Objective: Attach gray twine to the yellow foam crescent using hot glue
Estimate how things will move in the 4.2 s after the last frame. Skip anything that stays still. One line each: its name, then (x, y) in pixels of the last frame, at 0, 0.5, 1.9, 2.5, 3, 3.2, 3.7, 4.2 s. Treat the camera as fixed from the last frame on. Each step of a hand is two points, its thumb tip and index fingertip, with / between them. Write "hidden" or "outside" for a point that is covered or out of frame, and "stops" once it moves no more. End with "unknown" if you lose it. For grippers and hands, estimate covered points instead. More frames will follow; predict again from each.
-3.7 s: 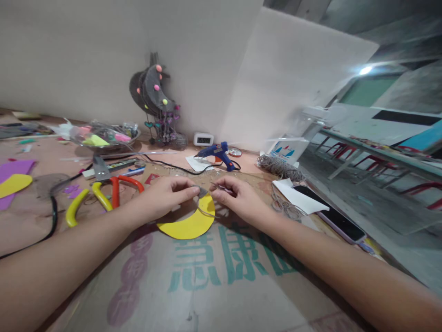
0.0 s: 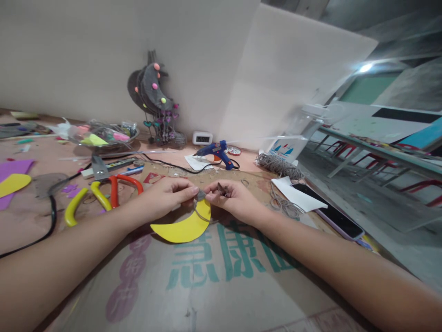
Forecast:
yellow foam crescent: (190, 228) (189, 229) (193, 222) (192, 225) (192, 222) (193, 216) (189, 209) (188, 209)
gray twine strand: (199, 205) (199, 205) (199, 201) (200, 203) (200, 202) (198, 198) (195, 185) (192, 185)
small thread snips: (222, 190) (222, 190) (212, 178) (219, 180) stops
blue hot glue gun: (216, 150) (216, 150) (216, 150) (216, 149) (231, 143) (240, 154) (232, 184) (228, 187)
left hand: (203, 190)/(191, 204) (201, 190)/(191, 203) (199, 185)/(192, 200) (202, 186)/(194, 200) (200, 185)/(195, 198) (197, 181)/(193, 195) (189, 174)/(182, 189) (189, 174)/(183, 189)
right hand: (203, 197)/(203, 195) (204, 197)/(206, 198) (222, 180)/(217, 165) (219, 162)/(221, 154) (227, 152)/(228, 152) (232, 163)/(228, 169) (226, 192)/(229, 197) (221, 195)/(225, 198)

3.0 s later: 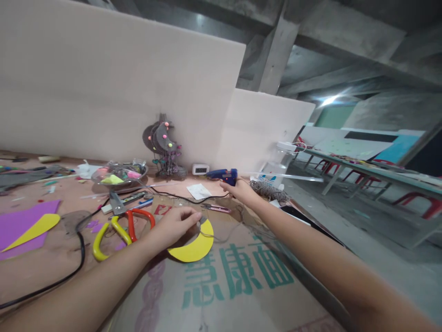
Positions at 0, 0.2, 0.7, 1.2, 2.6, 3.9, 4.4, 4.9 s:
yellow foam crescent: (198, 247) (198, 242) (195, 235) (194, 235) (193, 236) (195, 235) (197, 236) (197, 240)
gray twine strand: (203, 229) (201, 225) (198, 214) (196, 214) (195, 214) (195, 216) (198, 218) (199, 222)
blue hot glue gun: (224, 175) (232, 185) (228, 211) (225, 214) (225, 213) (227, 210) (234, 199) (220, 176)
left hand: (203, 214)/(199, 225) (201, 211)/(197, 223) (194, 205)/(188, 218) (194, 205)/(189, 218) (193, 205)/(188, 218) (193, 207)/(188, 217) (196, 208)/(192, 216) (197, 209)/(194, 219)
right hand: (222, 184)/(223, 182) (226, 194)/(224, 198) (223, 218)/(227, 223) (220, 222)/(223, 224) (220, 220)/(224, 223) (222, 214)/(230, 221) (230, 202)/(230, 216) (217, 182)/(220, 184)

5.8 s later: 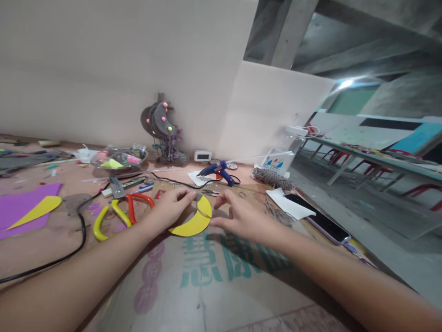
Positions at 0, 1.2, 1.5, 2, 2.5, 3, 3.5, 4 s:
yellow foam crescent: (198, 222) (198, 232) (198, 236) (199, 237) (200, 235) (200, 238) (201, 239) (203, 223)
left hand: (197, 193)/(194, 203) (201, 200)/(194, 212) (202, 204)/(193, 216) (203, 206)/(195, 217) (203, 204)/(195, 216) (203, 206)/(195, 217) (204, 207)/(197, 218) (199, 193)/(192, 208)
right hand: (211, 220)/(217, 207) (218, 201)/(218, 205) (218, 200)/(218, 204) (218, 199)/(217, 204) (216, 206)/(208, 196) (212, 209)/(212, 210) (212, 208)/(211, 209) (220, 196)/(218, 200)

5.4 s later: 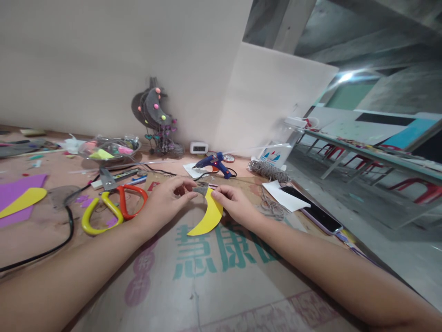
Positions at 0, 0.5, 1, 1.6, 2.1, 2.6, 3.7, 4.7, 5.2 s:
yellow foam crescent: (211, 215) (209, 217) (208, 212) (215, 187) (213, 178) (214, 178) (211, 188) (206, 180) (206, 183)
gray twine strand: (201, 191) (201, 191) (199, 187) (197, 190) (195, 193) (196, 192) (194, 193) (190, 192) (190, 191)
blue hot glue gun: (213, 161) (213, 161) (213, 161) (213, 161) (213, 161) (213, 161) (212, 160) (225, 194) (220, 198)
left hand: (197, 193)/(197, 188) (194, 190)/(194, 191) (195, 189)/(195, 189) (188, 180)/(187, 182) (193, 186)/(190, 196) (192, 186)/(192, 193) (192, 187)/(190, 195) (190, 183)/(183, 195) (190, 184)/(182, 196)
right hand: (212, 193)/(215, 201) (210, 193)/(214, 203) (211, 194)/(214, 202) (222, 184)/(225, 185) (211, 202)/(214, 199) (215, 188)/(217, 194) (215, 170)/(216, 165) (219, 205)/(220, 202) (216, 207)/(210, 192)

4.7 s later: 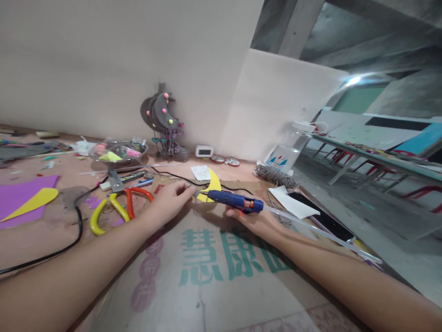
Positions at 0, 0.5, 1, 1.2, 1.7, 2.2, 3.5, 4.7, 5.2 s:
blue hot glue gun: (233, 200) (229, 204) (228, 204) (228, 204) (228, 204) (229, 203) (233, 198) (220, 159) (220, 163)
right hand: (225, 210)/(226, 207) (223, 213)/(217, 196) (220, 213)/(217, 199) (220, 213)/(218, 201) (220, 214)/(215, 196) (222, 212)/(219, 203) (226, 206)/(229, 206) (218, 164)/(222, 167) (232, 175)/(230, 170)

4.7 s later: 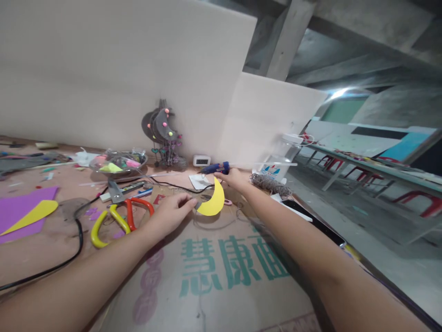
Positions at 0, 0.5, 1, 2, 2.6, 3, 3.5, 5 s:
yellow foam crescent: (215, 201) (212, 195) (206, 187) (214, 214) (216, 218) (221, 222) (224, 222) (224, 218)
gray twine strand: (198, 207) (197, 201) (191, 196) (200, 212) (202, 214) stops
left hand: (197, 200)/(191, 211) (196, 195)/(189, 206) (190, 190)/(185, 201) (200, 207)/(192, 216) (201, 209)/(194, 219) stops
right hand: (215, 174)/(219, 176) (229, 185)/(227, 179) (199, 231)/(201, 218) (217, 195)/(216, 198) (219, 198)/(218, 201) (221, 193)/(223, 197) (237, 188)/(240, 192) (215, 206)/(213, 205)

